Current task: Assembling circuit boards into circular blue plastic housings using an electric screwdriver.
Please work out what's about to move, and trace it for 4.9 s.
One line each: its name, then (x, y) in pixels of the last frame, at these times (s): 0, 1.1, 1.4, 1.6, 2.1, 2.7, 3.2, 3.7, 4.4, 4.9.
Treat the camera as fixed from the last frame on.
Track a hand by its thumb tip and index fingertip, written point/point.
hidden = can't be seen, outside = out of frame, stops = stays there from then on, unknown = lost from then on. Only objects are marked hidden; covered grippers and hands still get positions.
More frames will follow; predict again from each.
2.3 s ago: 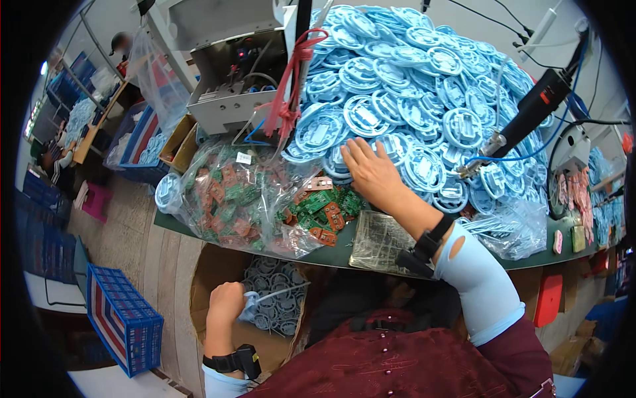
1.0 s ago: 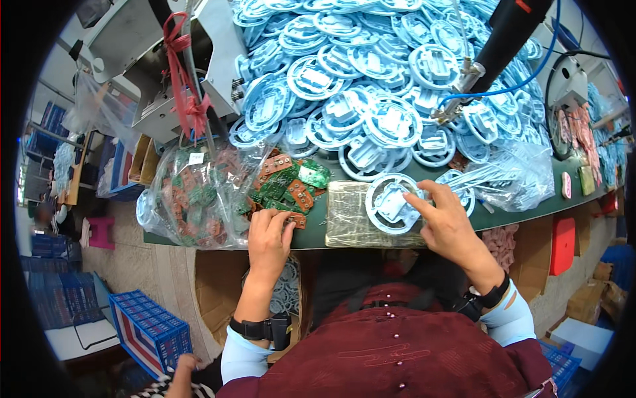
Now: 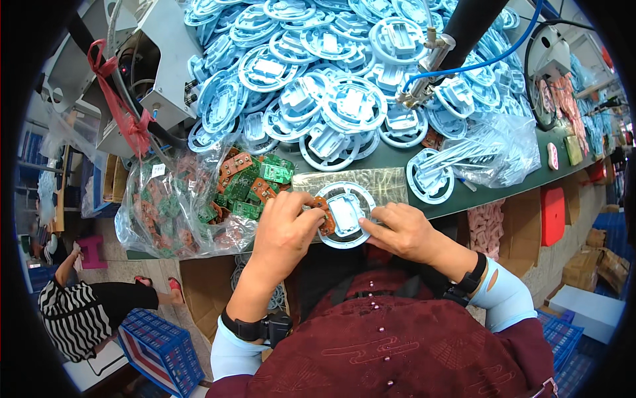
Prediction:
brown circuit board: (323, 214) (335, 215) (342, 212) (342, 211) (338, 207) (341, 209) (343, 208) stops
thin light-blue plastic rod: hidden hidden hidden hidden (392, 184) (376, 200) (381, 197) (386, 195) stops
black electric screwdriver: (459, 35) (459, 35) (459, 35) (459, 35) (459, 35) (459, 35) (459, 35) (484, 9) (492, 98) (430, 98)
left hand: (316, 222)/(319, 213) (339, 240)/(334, 212) (352, 249)/(342, 209) (351, 247)/(343, 208) (352, 237)/(333, 203) (353, 239)/(339, 204) (353, 239)/(342, 204) (355, 241)/(341, 207) (346, 215)/(341, 203) (345, 216)/(342, 203)
right hand: (374, 239)/(364, 222) (459, 167)/(457, 164) (455, 163)/(457, 164) (453, 161)/(453, 160) (416, 191)/(413, 182) (392, 203)/(391, 197) (402, 187)/(400, 177) (488, 16)/outside (502, 47)/outside (401, 94)/outside

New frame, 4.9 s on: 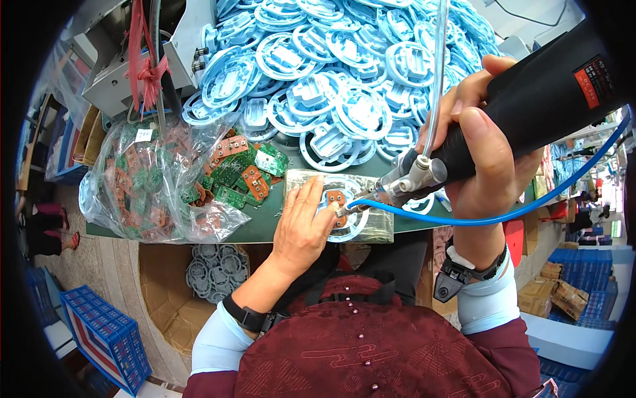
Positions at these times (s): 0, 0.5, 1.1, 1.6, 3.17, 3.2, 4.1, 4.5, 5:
black electric screwdriver: (497, 127) (491, 118) (474, 98) (454, 80) (511, 164) (506, 162) (575, 130) (527, 91) (519, 48)
left hand: (333, 217)/(333, 204) (332, 220)/(333, 206) (336, 226)/(338, 208) (336, 224)/(337, 207) (335, 214)/(339, 196) (336, 214)/(339, 197) (333, 212)/(338, 196) (277, 158)/(276, 149) (242, 102)/(241, 89)
right hand: (472, 117)/(481, 47) (442, 118)/(449, 44) (459, 84)/(463, 22) (426, 73)/(434, 20) (504, 151)/(503, 59) (500, 148)/(499, 60) (555, 105)/(560, 57) (491, 92)/(507, 75) (477, 137)/(489, 120)

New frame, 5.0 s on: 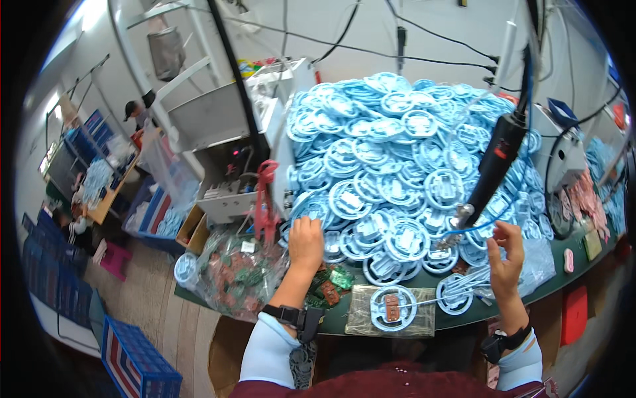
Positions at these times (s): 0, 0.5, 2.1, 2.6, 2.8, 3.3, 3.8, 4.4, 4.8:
round light-blue housing base: (393, 307) (393, 307) (393, 307) (393, 312) (389, 313) (385, 316) stops
brown circuit board: (393, 307) (393, 307) (393, 307) (391, 312) (387, 312) (385, 316) stops
light-blue steering-wheel-shaped cover: hidden hidden (520, 170) (511, 153) (514, 222) (468, 298) (523, 283) (402, 301) (399, 302)
left hand: (318, 233)/(317, 223) (321, 240)/(321, 225) (359, 313)/(362, 301) (375, 311)/(374, 296) (373, 312)/(367, 282) (369, 304)/(366, 291) (380, 301)/(370, 295) (366, 311)/(362, 300) (368, 312)/(371, 304)
right hand: (488, 240)/(496, 222) (506, 207)/(511, 204) (526, 172)/(530, 167) (510, 163)/(509, 163) (526, 223)/(518, 229) (483, 305)/(477, 300) (532, 298)/(534, 291) (418, 322)/(416, 319) (401, 327)/(403, 277)

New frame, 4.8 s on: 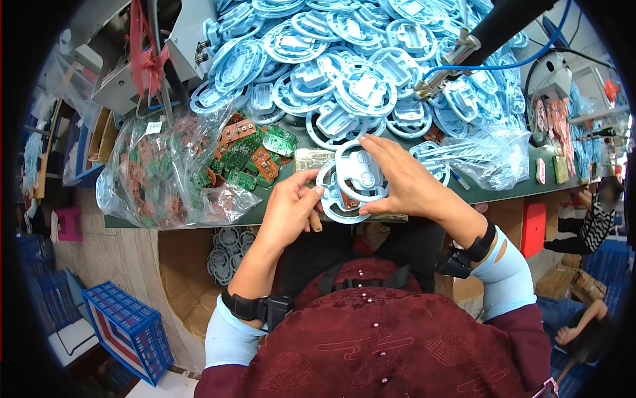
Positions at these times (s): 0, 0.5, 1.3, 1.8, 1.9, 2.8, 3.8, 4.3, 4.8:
round light-blue housing base: (343, 195) (347, 187) (350, 185) (350, 184) (349, 185) (349, 183) hidden hidden hidden
light-blue steering-wheel-shaped cover: (363, 172) (363, 159) (355, 180) (359, 178) (362, 177) (357, 179) (353, 181) stops
left hand: (321, 188)/(324, 177) (326, 177)/(330, 168) (327, 177)/(335, 167) (328, 178)/(333, 167) (328, 180)/(332, 170) (322, 178)/(327, 170) (327, 186)/(333, 175) (336, 186)/(335, 174) (334, 184)/(330, 175)
right hand: (367, 208)/(367, 137) (368, 201)/(367, 151) (363, 215)/(352, 149) (364, 216)/(358, 146) (364, 215)/(361, 144) (363, 215)/(354, 148) (359, 219)/(350, 152) (358, 221)/(348, 156) (355, 212)/(344, 160)

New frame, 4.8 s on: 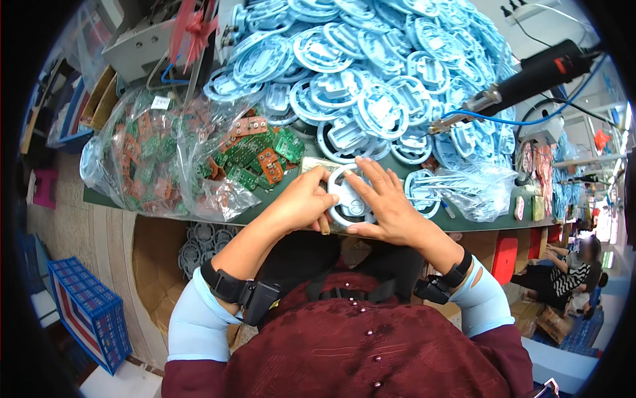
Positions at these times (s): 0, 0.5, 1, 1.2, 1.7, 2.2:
black electric screwdriver: (522, 85) (531, 86) (565, 123) (546, 128) (515, 119) (529, 124)
left hand: (337, 197)/(332, 186) (323, 208)/(340, 197) (343, 207)/(346, 176) (347, 221)/(350, 170) (344, 222)/(353, 174) (346, 231)/(351, 188)
right hand: (352, 226)/(350, 175) (522, 88)/(525, 68) (557, 101)/(566, 73) (541, 108)/(550, 69) (496, 104)/(508, 57) (524, 102)/(526, 49)

